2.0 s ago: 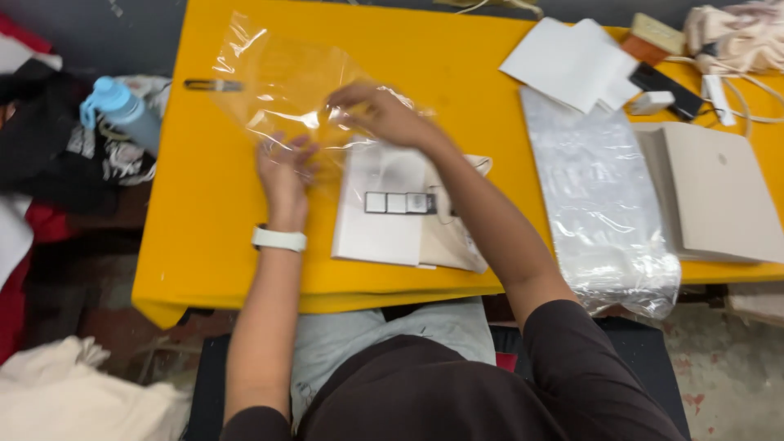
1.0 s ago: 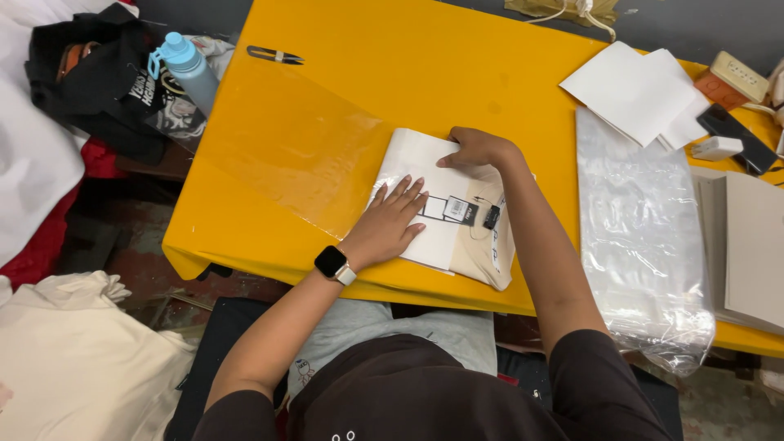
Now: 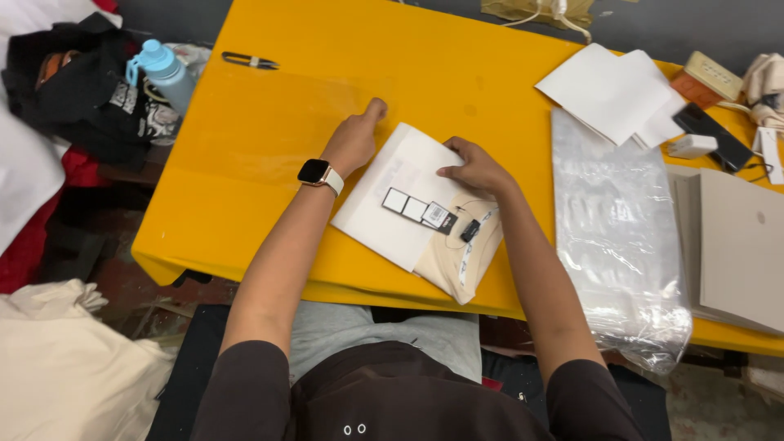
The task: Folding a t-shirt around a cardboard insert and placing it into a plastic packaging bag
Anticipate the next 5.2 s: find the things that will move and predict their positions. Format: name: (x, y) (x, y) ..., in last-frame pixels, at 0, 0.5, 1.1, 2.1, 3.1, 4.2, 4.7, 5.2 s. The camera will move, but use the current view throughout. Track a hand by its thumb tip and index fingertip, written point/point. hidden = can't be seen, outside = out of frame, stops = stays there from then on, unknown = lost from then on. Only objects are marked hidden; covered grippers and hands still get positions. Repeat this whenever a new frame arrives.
folded cream t-shirt with white paper wrap and tag: (420, 211) (427, 211) (426, 220) (421, 209) (428, 247) (414, 230) (412, 213) (409, 209)
clear plastic packaging bag: (288, 129) (312, 132) (338, 70) (399, 94) (422, 100) (384, 91) (379, 103) (381, 108)
left hand: (362, 133)/(377, 112) (381, 197)/(414, 179) (379, 73)/(385, 70) (374, 156)/(399, 143) (428, 145)/(435, 143) (417, 144)/(432, 134) (361, 175)/(379, 149) (319, 180)/(322, 180)
right hand: (439, 173)/(440, 153) (440, 171)/(441, 152) (453, 183)/(458, 169) (452, 174)/(474, 133) (446, 208)/(468, 180) (433, 185)/(460, 140) (437, 178)/(447, 141) (442, 178)/(443, 157)

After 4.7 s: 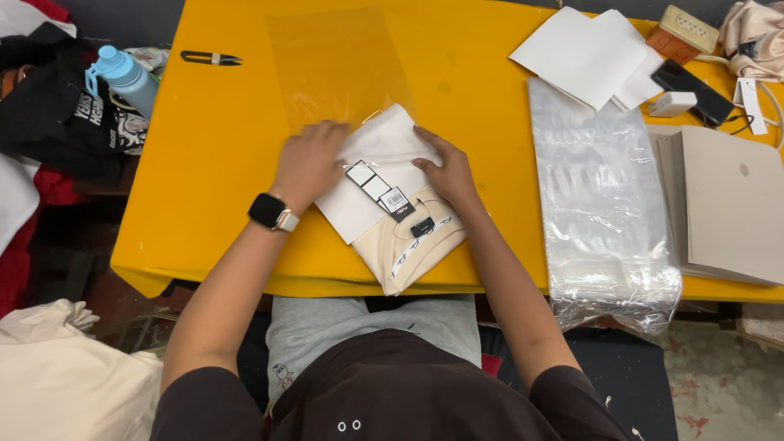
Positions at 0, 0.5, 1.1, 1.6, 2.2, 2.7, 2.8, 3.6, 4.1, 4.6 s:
folded cream t-shirt with white paper wrap and tag: (392, 198) (389, 194) (386, 193) (395, 193) (385, 190) (376, 182) (375, 183) (368, 181) (370, 179) (353, 174)
clear plastic packaging bag: (347, 88) (348, 93) (337, 114) (365, 149) (365, 170) (359, 167) (361, 168) (353, 170) (353, 169) (346, 170)
left hand: (336, 164)/(352, 136) (293, 174)/(297, 174) (323, 217)/(326, 216) (362, 249)/(365, 249) (390, 289)/(391, 283) (402, 267)/(409, 254) (404, 270)/(410, 253) (416, 274)/(420, 258) stops
right hand: (415, 160)/(421, 121) (420, 160)/(418, 138) (425, 159)/(423, 137) (465, 193)/(458, 177) (464, 227)/(469, 203) (439, 273)/(437, 258) (430, 272)/(428, 251) (401, 242)/(394, 208) (414, 255)/(407, 222) (408, 237)/(400, 215)

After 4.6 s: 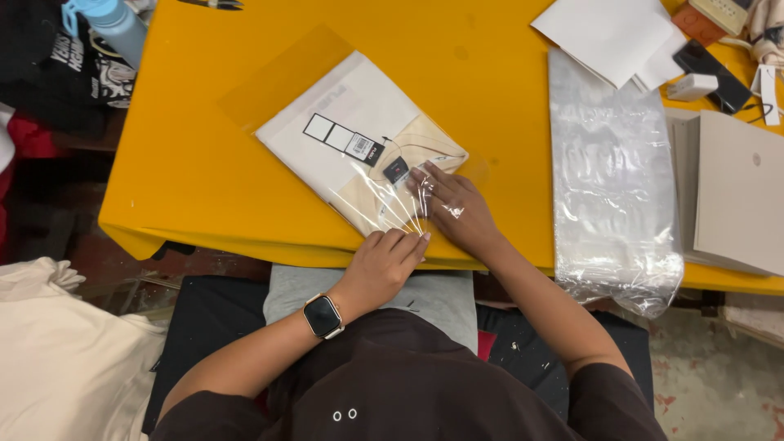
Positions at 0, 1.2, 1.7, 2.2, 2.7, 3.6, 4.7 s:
folded cream t-shirt with white paper wrap and tag: (363, 142) (352, 178) (354, 189) (352, 171) (354, 172) (348, 129) (347, 134)
clear plastic packaging bag: (355, 137) (352, 165) (354, 177) (353, 159) (358, 153) (364, 135) (361, 140)
left hand: (426, 253)/(427, 239) (306, 142)/(279, 114) (330, 134)/(329, 126) (289, 79)/(276, 76) (306, 53)/(299, 47) (458, 217)/(457, 218) (463, 223)/(454, 228)
right hand: (415, 212)/(408, 189) (449, 168)/(452, 141) (416, 135)/(419, 111) (430, 101)/(424, 105) (442, 113)/(443, 123) (459, 218)/(453, 211) (401, 184)/(409, 183)

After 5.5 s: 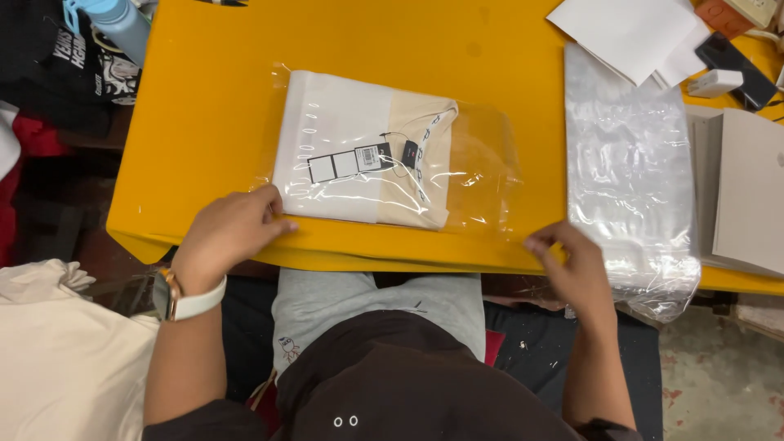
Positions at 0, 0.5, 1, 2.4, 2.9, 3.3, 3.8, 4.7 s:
folded cream t-shirt with white paper wrap and tag: (365, 149) (366, 150) (365, 155) (353, 172) (398, 212) (399, 218) (455, 25) (426, 108)
clear plastic packaging bag: (387, 153) (387, 153) (384, 157) (373, 163) (394, 197) (398, 188) (459, 7) (427, 143)
left hand: (289, 214)/(275, 194) (512, 215)/(517, 209) (434, 155)/(420, 137) (340, 140)/(316, 117) (326, 138)/(308, 135) (304, 144)/(305, 128) outside (381, 176)/(380, 151)
right hand: (517, 248)/(519, 242) (514, 196)/(507, 191) (452, 211)/(441, 200) (513, 166)/(517, 143) (444, 125)/(437, 129) (486, 112)/(482, 107) outside (477, 178)/(482, 164)

